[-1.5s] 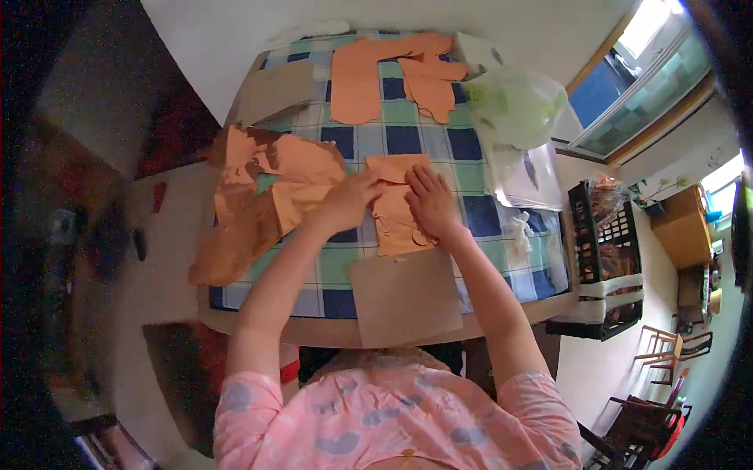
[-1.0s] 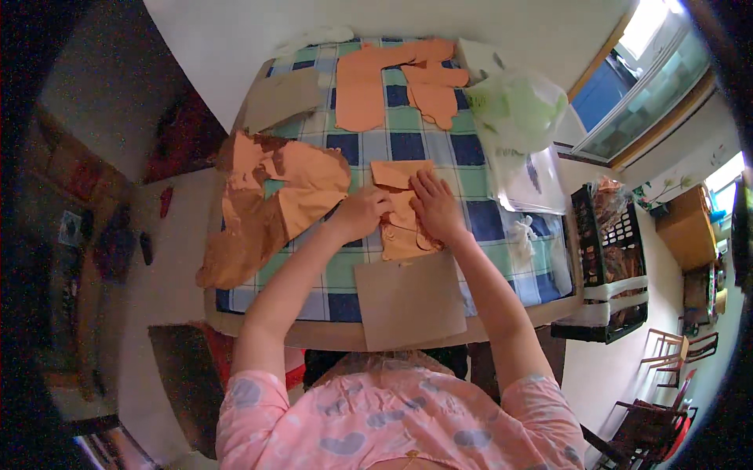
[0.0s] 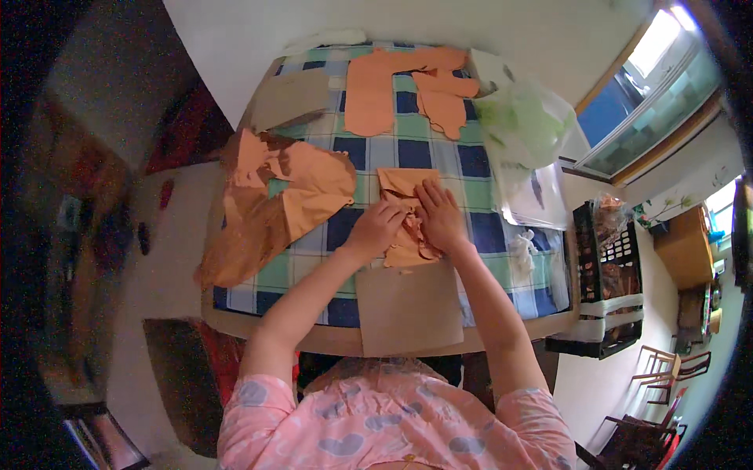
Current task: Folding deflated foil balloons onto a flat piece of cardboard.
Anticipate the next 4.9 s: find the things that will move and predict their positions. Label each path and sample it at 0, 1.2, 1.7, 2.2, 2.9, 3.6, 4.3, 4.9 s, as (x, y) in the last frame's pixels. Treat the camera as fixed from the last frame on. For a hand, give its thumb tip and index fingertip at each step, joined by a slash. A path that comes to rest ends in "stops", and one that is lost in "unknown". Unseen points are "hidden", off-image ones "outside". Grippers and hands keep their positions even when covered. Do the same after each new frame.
folded rose-gold foil balloon: (411, 216) (411, 216) (411, 217) (412, 216) (410, 217) (413, 216) (412, 198) (411, 196)
square brown cardboard sheet: (409, 309) (409, 309) (409, 309) (409, 309) (409, 309) (411, 313) (412, 268) (407, 265)
left hand: (397, 226)/(402, 212) (386, 217)/(395, 204) (396, 243)/(403, 223) (395, 241)/(398, 215) (395, 237)/(394, 209) (405, 231)/(399, 214) (403, 229)/(395, 217) (395, 230)/(395, 210)
right hand: (419, 209)/(420, 188) (412, 215)/(422, 185) (411, 214)/(422, 185) (411, 215)/(422, 185) (415, 217)/(417, 190) (423, 265)/(418, 247) (454, 244)/(460, 241) (414, 262)/(419, 238)

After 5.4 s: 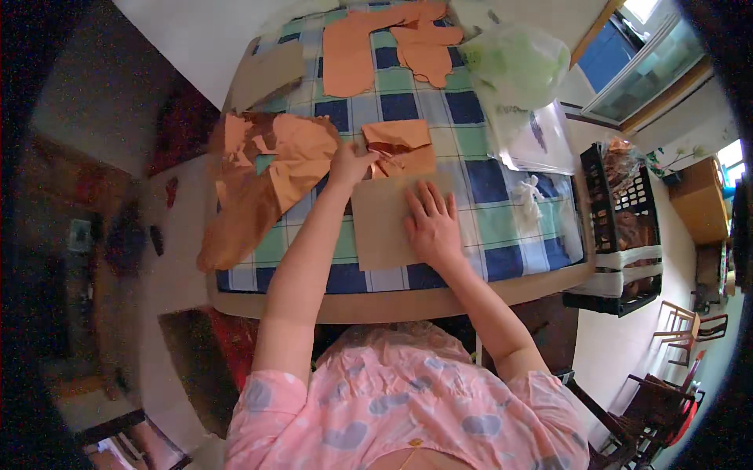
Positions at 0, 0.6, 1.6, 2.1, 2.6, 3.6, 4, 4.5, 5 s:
folded rose-gold foil balloon: (399, 149) (403, 146) (412, 174) (421, 210) (418, 214) (416, 209) stops
square brown cardboard sheet: (404, 222) (404, 221) (406, 227) (413, 231) (413, 227) (410, 220) (419, 221) (411, 220) hidden
left hand: (377, 155)/(365, 148) (395, 172)/(388, 164) (394, 185)/(392, 175) (393, 197)/(400, 190) (371, 191)/(365, 179) (372, 180)/(365, 178) (407, 193)/(402, 188) (394, 215)/(384, 211) (398, 214)/(390, 220)
right hand: (414, 218)/(415, 193) (415, 215)/(418, 191) (422, 223)/(422, 197) (464, 220)/(460, 201) (415, 199)/(411, 176) (418, 207)/(414, 178) stops

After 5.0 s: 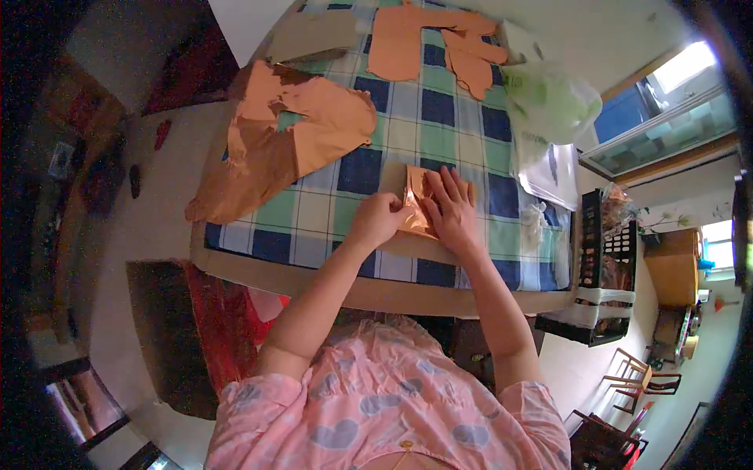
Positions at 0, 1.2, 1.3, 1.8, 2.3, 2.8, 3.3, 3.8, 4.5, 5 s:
left hand: (407, 206)/(396, 210) (412, 199)/(400, 213) (411, 203)/(399, 218) (400, 218)/(392, 212) (390, 250)/(399, 227) (390, 254)/(402, 230) (392, 256)/(399, 231) (392, 255)/(401, 231) (384, 252)/(397, 228) (391, 249)/(398, 228)

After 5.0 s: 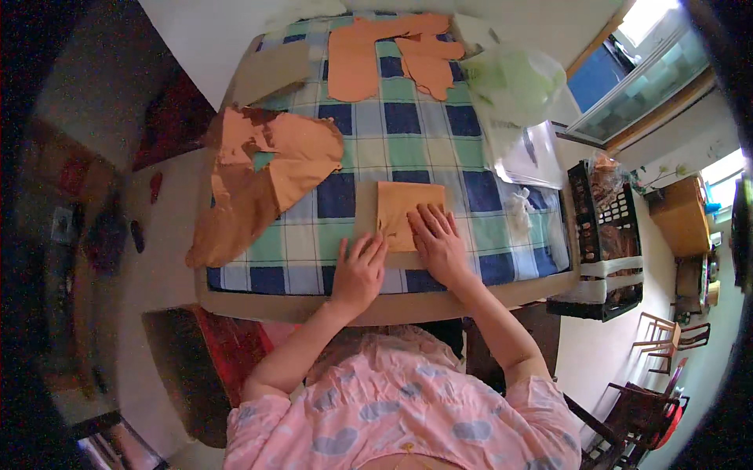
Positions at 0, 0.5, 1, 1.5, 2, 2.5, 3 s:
left hand: (381, 264)/(384, 244) (401, 220)/(395, 189) (401, 225)/(395, 194) (394, 223)/(387, 190) stops
right hand: (419, 237)/(413, 214) (433, 228)/(435, 211) (447, 187)/(454, 185) (443, 182)/(447, 178) (436, 211)/(439, 189) (450, 221)/(456, 221) (417, 202)/(421, 175)

